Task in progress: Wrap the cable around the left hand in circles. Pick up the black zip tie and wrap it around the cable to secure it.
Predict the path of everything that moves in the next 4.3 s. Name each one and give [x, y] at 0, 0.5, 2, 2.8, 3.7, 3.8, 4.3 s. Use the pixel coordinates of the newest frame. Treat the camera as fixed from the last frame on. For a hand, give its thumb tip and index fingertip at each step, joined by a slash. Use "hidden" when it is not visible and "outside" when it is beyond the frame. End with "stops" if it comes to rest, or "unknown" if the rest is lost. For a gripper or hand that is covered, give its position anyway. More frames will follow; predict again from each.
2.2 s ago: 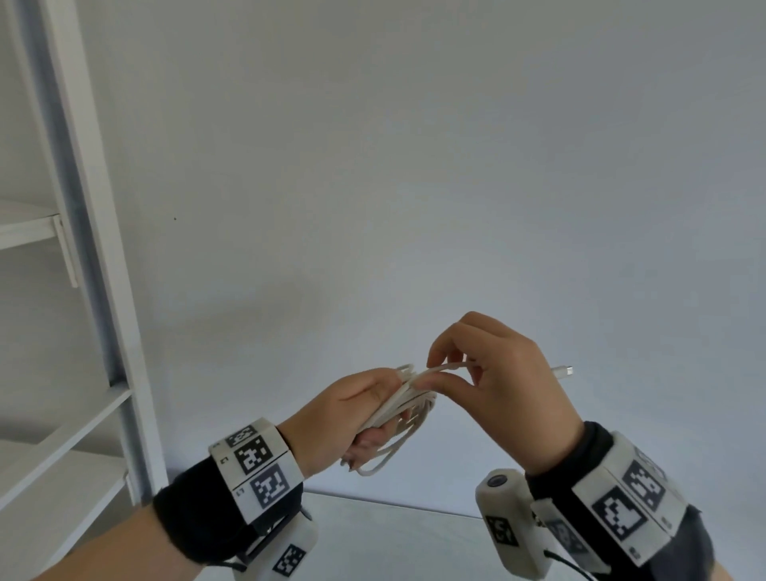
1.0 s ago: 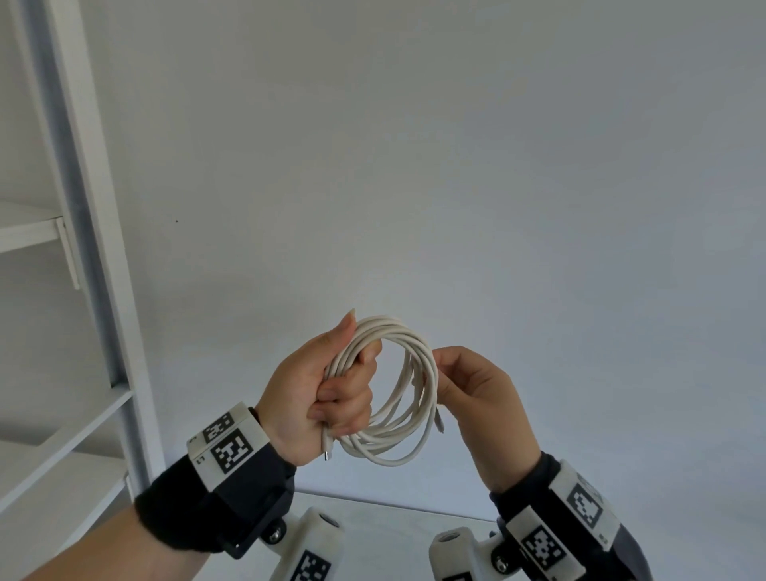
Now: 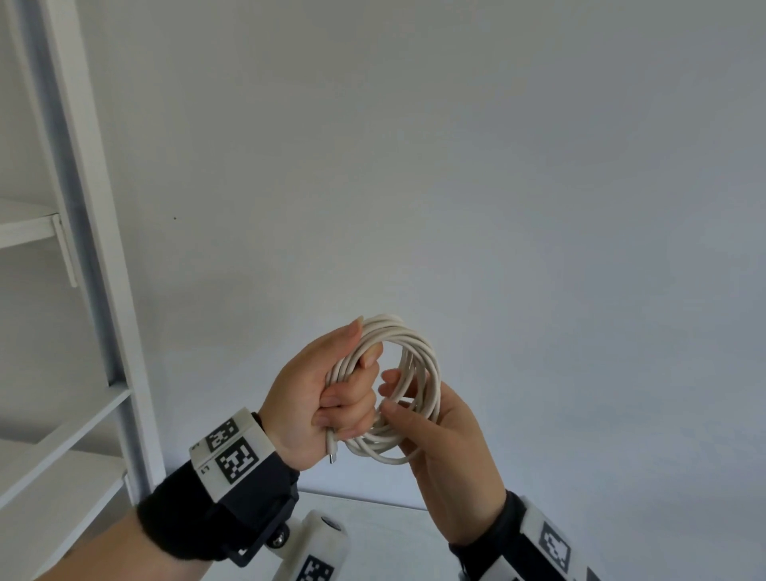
coiled white cable: [385, 389] [392, 391] [374, 435] [304, 501] outside outside outside
left hand: [359, 322]/[364, 365] [367, 328]/[369, 372] [369, 380]/[373, 335] [313, 441]/[322, 433] outside outside outside
right hand: [385, 408]/[380, 384] [399, 399]/[389, 370] [395, 402]/[398, 437] [320, 478]/[312, 472] outside outside outside

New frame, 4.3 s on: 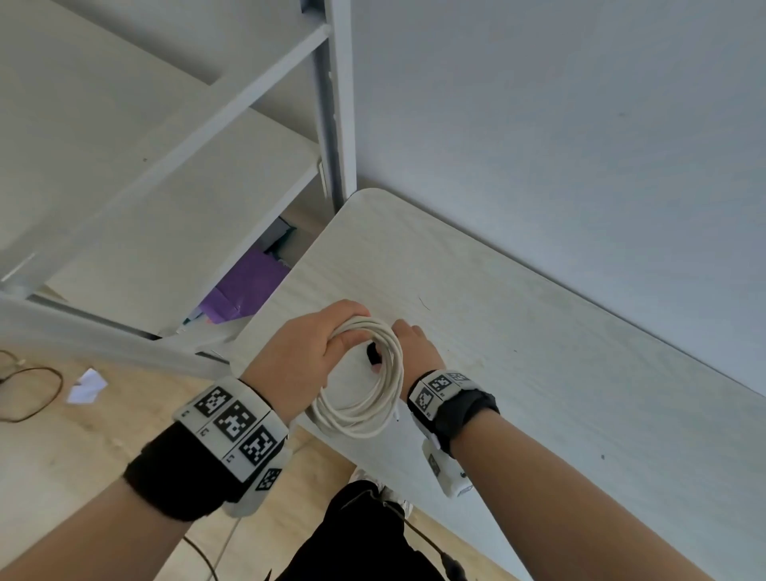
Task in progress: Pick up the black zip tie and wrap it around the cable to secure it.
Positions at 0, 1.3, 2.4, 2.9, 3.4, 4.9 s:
coiled white cable: [358, 379] outside outside outside outside outside
left hand: [370, 325]/[372, 315] outside unknown
right hand: [377, 355]/[383, 359] outside outside unknown

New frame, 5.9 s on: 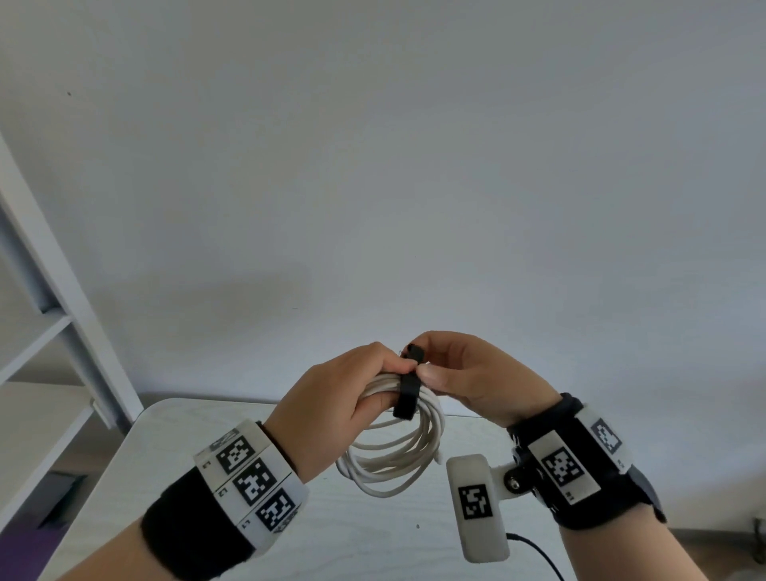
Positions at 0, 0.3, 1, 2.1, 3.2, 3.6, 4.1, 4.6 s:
coiled white cable: [390, 437] [388, 434] [396, 427] [391, 454] [373, 448] [366, 414] [382, 408] [382, 414]
black cable tie strap: [408, 385] [406, 380] [414, 346] [422, 353] [402, 354] [378, 347] [389, 336] [395, 340]
left hand: [402, 393]/[419, 366] [397, 389]/[422, 372] [407, 370]/[421, 354] [396, 383]/[431, 370] [388, 358]/[399, 363] [370, 329]/[375, 342] [375, 313]/[378, 326] [384, 323]/[390, 335]
right hand: [406, 375]/[401, 368] [415, 344]/[414, 357] [428, 302]/[427, 314] [445, 303]/[445, 316] [414, 313]/[414, 329] [389, 352]/[386, 362] [386, 359]/[380, 359] [383, 356]/[408, 366]

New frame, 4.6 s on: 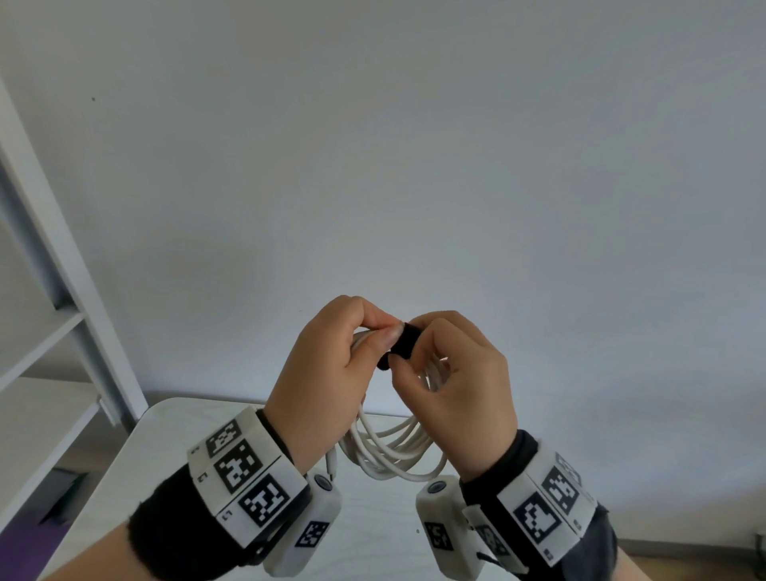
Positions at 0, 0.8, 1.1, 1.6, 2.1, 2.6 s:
coiled white cable: [390, 413] [397, 426] [392, 434] [374, 453] [351, 511] [333, 536]
black cable tie strap: [403, 343] [414, 361] [414, 361] [395, 397] [369, 467] [348, 499]
left hand: [393, 325]/[400, 337] [401, 349]/[401, 351] [395, 355]/[402, 357] [389, 381]/[375, 384] [344, 486]/[355, 456] [322, 513]/[324, 494]
right hand: [391, 358]/[416, 367] [423, 347]/[393, 331] [397, 366]/[404, 337] [385, 408]/[388, 384] [363, 477]/[367, 458] [344, 505]/[344, 496]

